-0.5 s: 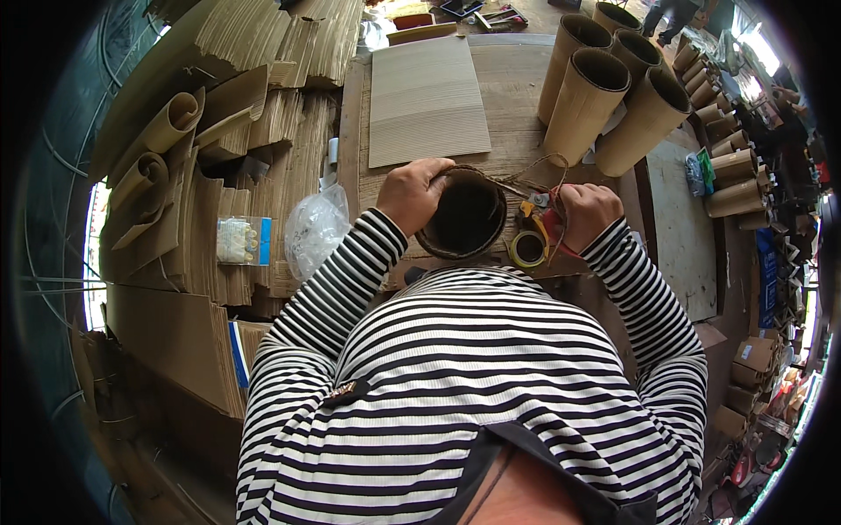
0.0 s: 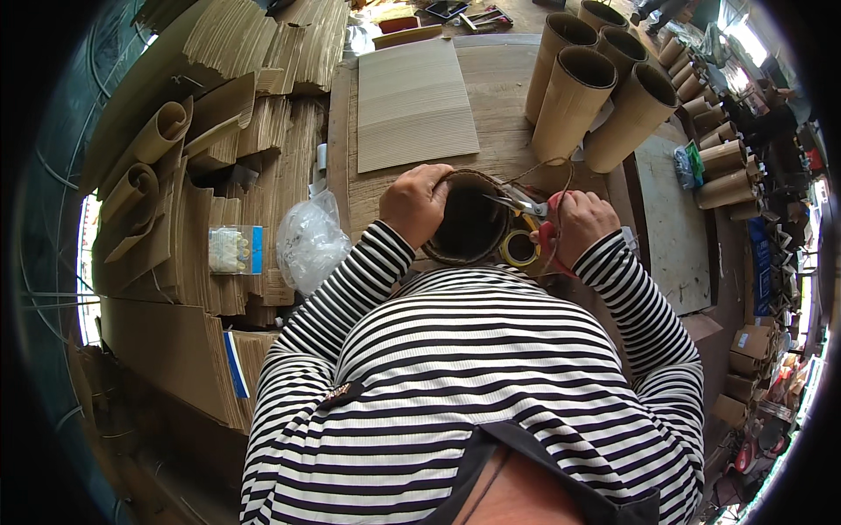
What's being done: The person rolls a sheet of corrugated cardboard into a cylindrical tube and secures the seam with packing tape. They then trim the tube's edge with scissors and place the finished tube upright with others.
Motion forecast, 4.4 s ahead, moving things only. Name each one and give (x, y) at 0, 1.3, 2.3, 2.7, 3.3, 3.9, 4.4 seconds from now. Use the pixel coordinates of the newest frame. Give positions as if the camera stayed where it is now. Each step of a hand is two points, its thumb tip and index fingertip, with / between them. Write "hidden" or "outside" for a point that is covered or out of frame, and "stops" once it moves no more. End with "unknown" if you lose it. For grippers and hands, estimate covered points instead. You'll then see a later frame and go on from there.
rolled cardboard tube: (464, 218) (489, 231) (500, 227) (481, 221) (474, 227) stops
red-handled scissors: (541, 214) (547, 206) (545, 196) (541, 198) (526, 199) (526, 197) (523, 189)
left hand: (447, 183)/(449, 168) (471, 201)/(477, 184) (476, 200)/(476, 181) (449, 193)/(453, 178) (452, 194)/(454, 181) (449, 206)/(454, 188) (446, 203)/(454, 184)
right hand: (553, 225)/(560, 207) (550, 213)/(560, 192) (555, 200)/(559, 183) (552, 200)/(559, 193) (539, 205)/(542, 194) (539, 203)/(545, 189) (537, 198)/(535, 180)

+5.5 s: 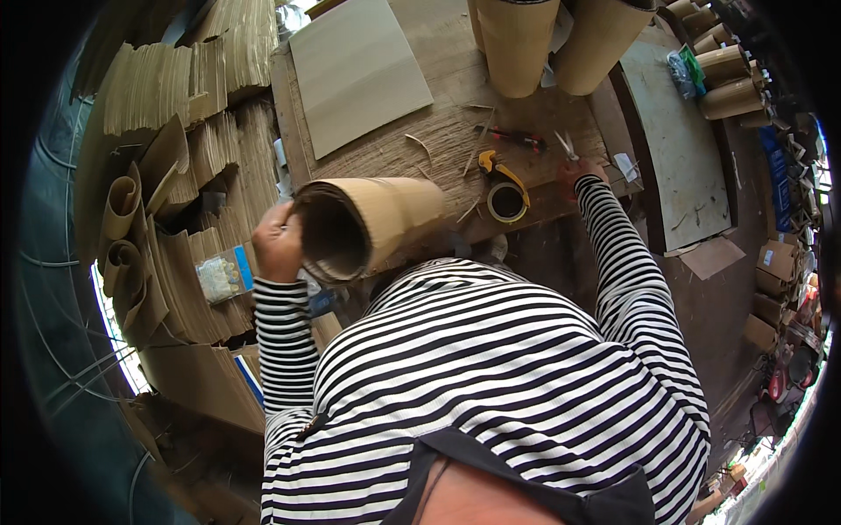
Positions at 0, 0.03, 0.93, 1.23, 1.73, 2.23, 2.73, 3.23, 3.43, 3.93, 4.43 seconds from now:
rolled cardboard tube: (368, 222) (364, 218) (337, 210) (336, 214) (336, 219) (334, 220) (334, 216) (335, 216) (334, 215) (337, 201) (351, 193)
bunch of thin cardboard scraps: (468, 211) (468, 211) (490, 196) (485, 192) (447, 133) (417, 145) (409, 161) (468, 94) (458, 94) (485, 195) (485, 206)
left hand: (302, 207)/(304, 197) (291, 207)/(293, 198) (267, 213)/(272, 209) (267, 217)/(273, 211) (272, 224)/(278, 220) (276, 228)/(281, 224) (275, 225)/(280, 222) (273, 224)/(279, 219) (269, 218)/(276, 213) (277, 199)/(278, 194) (286, 182)/(287, 175)
right hand: (562, 166)/(578, 164) (566, 167)/(581, 166) (513, 201)/(509, 195) (498, 197)/(501, 193) (469, 142)/(470, 140) (438, 159)/(444, 155) (435, 174)/(439, 169) (495, 107)/(498, 109) (482, 116)/(487, 114) (499, 216)/(503, 211) (483, 229)/(487, 227)

